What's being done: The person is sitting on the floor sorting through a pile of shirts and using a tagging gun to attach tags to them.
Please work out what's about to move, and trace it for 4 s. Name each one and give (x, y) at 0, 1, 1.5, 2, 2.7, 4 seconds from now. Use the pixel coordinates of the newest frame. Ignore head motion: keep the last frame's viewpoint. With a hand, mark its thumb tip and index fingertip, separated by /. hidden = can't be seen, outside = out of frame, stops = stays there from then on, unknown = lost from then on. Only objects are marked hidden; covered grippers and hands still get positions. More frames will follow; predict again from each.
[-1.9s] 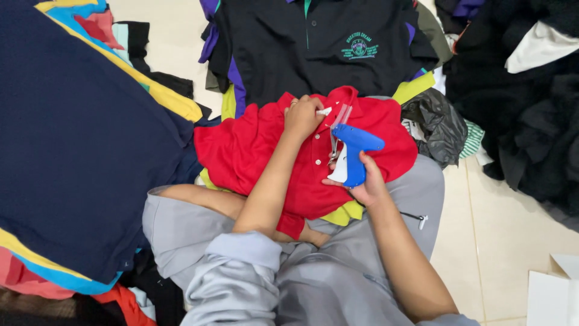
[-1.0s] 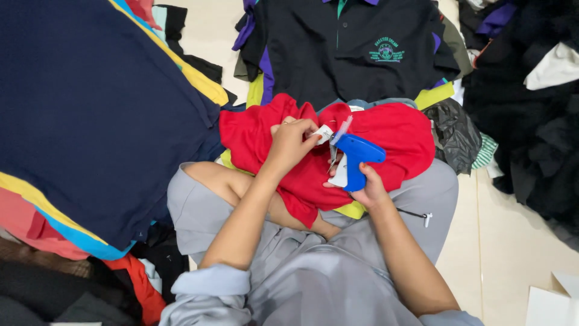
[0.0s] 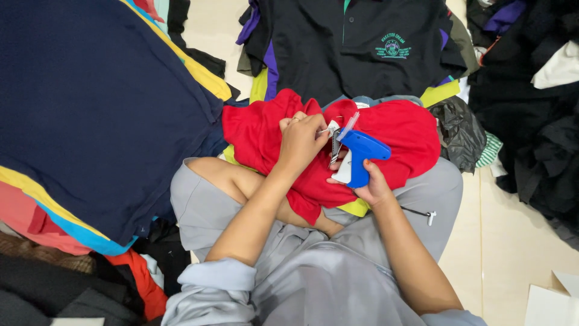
red polo shirt: (321, 158) (326, 155) (328, 152) (330, 153) (328, 156) (336, 144)
blue tagging gun: (361, 152) (359, 150) (357, 145) (368, 153) (365, 151) (494, 134)
black-and-white striped tag: (335, 149) (334, 146) (332, 137) (345, 145) (332, 136) (311, 126)
left hand: (326, 134)/(324, 131) (331, 135)/(335, 133) (332, 132)/(337, 124) (348, 141)/(349, 136) (337, 132)/(338, 128) (450, 167)/(464, 140)
right hand: (364, 157)/(343, 149) (356, 152)/(350, 156) (359, 155)/(350, 150) (356, 158)/(345, 156) (355, 151)/(340, 150) (460, 155)/(489, 136)

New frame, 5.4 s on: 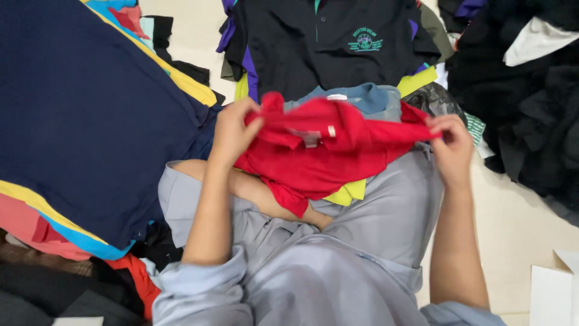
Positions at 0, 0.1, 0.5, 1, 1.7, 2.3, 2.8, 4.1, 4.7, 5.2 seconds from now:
red polo shirt: (321, 149) (328, 162) (316, 173) stops
blue tagging gun: (450, 127) (448, 128) (448, 128) (449, 140) (484, 139) (494, 146) (521, 151) (362, 128) stops
black plastic bag: (432, 102) (432, 102) (432, 102) (432, 102) (432, 102) (447, 122) (449, 125) (427, 116) stops
left hand: (261, 125)/(258, 118) (264, 166)/(264, 159) (317, 142)/(323, 130) (422, 156)/(434, 141) (458, 142)/(463, 141) (410, 131)/(420, 117) (414, 130)/(421, 123) (326, 111)/(323, 94) (312, 121)/(309, 108) (314, 121)/(311, 109)
right hand: (426, 134)/(428, 136) (431, 171)/(425, 161) (402, 132)/(404, 111) (439, 161)/(458, 143) (456, 152)/(488, 143) (481, 156)/(489, 146) (510, 167)/(504, 148) (364, 136)/(349, 127) (363, 134)/(347, 127) (362, 132)/(345, 127)

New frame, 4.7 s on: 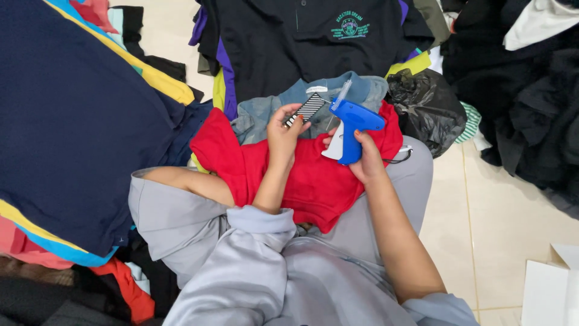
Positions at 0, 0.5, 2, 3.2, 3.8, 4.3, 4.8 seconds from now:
blue tagging gun: (354, 125) (352, 124) (353, 124) (342, 130) stops
black-and-white striped tag: (307, 110) (309, 110) (334, 130) (325, 136) stops
left hand: (303, 117)/(300, 103) (305, 118)/(301, 105) (299, 119)/(294, 115) (303, 118)/(299, 110) (301, 115)/(299, 114) stops
right hand: (358, 130)/(340, 122) (357, 129)/(338, 123) (355, 127)/(347, 122) (348, 137)/(350, 141) (345, 135)/(356, 146) stops

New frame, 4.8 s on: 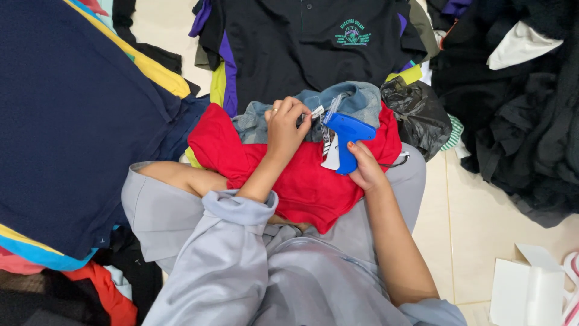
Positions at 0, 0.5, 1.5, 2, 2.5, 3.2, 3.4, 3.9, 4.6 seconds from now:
blue tagging gun: (346, 135) (347, 135) (349, 136) (355, 137) (356, 136) (357, 130) (364, 128) (457, 135) (428, 149)
blue-grey patterned polo shirt: (312, 114) (311, 111) (309, 111) (311, 109) (309, 109) (310, 110) (319, 109) (337, 108) (337, 108)
black-and-white striped tag: (326, 139) (324, 137) (327, 138) (328, 138) (324, 132) (294, 106) (299, 94) (304, 98) (304, 98)
left hand: (309, 117)/(309, 117) (316, 122)/(317, 121) (318, 122)/(322, 119) (327, 128)/(333, 125) (332, 129)/(332, 123) (287, 99)/(288, 86) (303, 107)/(308, 92) (434, 173)/(442, 141) (358, 186)/(373, 157)
right hand: (349, 140)/(358, 152) (350, 142)/(356, 153) (357, 142)/(343, 137) (354, 140)/(338, 137) (355, 138)/(338, 139) (364, 133)/(341, 124) (372, 142)/(356, 120) (440, 152)/(472, 132) (432, 168)/(453, 141)

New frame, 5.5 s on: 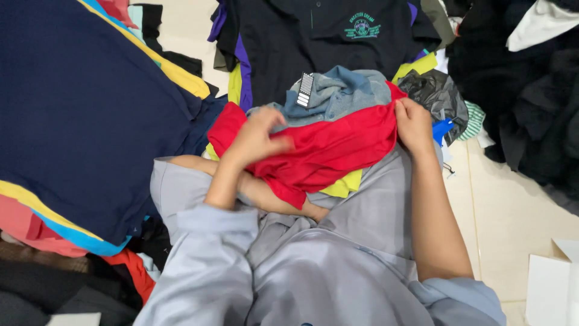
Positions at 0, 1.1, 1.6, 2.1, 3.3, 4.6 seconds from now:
red polo shirt: (317, 152) (310, 126) (303, 50) (305, 44) (310, 46) (310, 46)
black plastic bag: (436, 100) (436, 100) (436, 100) (436, 100) (449, 106) (473, 136)
left hand: (286, 145)/(283, 124) (285, 103)/(286, 69) outside (288, 67)/(284, 45) (378, 123)/(379, 90) (412, 113)/(416, 93)
right hand: (397, 102)/(391, 107) (373, 94)/(374, 86) outside (323, 47)/(323, 24) (394, 110)/(407, 80) (431, 165)/(456, 153)

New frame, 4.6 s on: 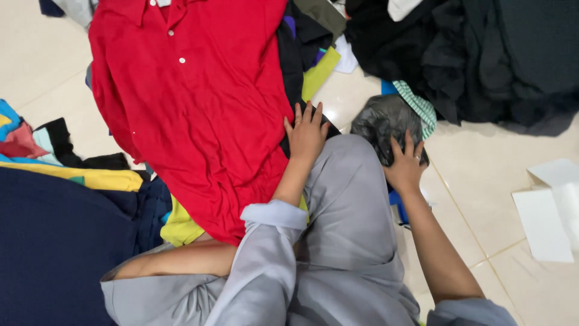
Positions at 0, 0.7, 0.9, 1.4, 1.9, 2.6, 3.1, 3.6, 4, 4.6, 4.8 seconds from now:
red polo shirt: (199, 104) (199, 104) (199, 104) (199, 104) (199, 104) (209, 114) (215, 126) (254, 89) (430, 89) (431, 29) outside
black-and-white striped tag: outside outside outside outside outside outside (141, 7) (292, 4) (511, 128) hidden hidden
black plastic bag: (389, 127) (409, 148) (421, 176) (413, 199) stops
left hand: (329, 125)/(323, 105) (377, 145)/(372, 119) (383, 152)/(384, 124) (359, 159)/(351, 132) (175, 130)/(150, 113) (108, 95)/(80, 94) (113, 105)/(99, 101) (162, 56)/(156, 31) (372, 85)/(363, 42) outside (438, 50)/(443, 21)
right hand: (374, 161)/(390, 137) (367, 154)/(369, 133) (376, 184)/(384, 157) (391, 196)/(385, 160) (228, 123)/(209, 97) (211, 19)/outside (249, 38)/(249, 35) (389, 8)/(390, 16) (560, 59)/outside outside outside

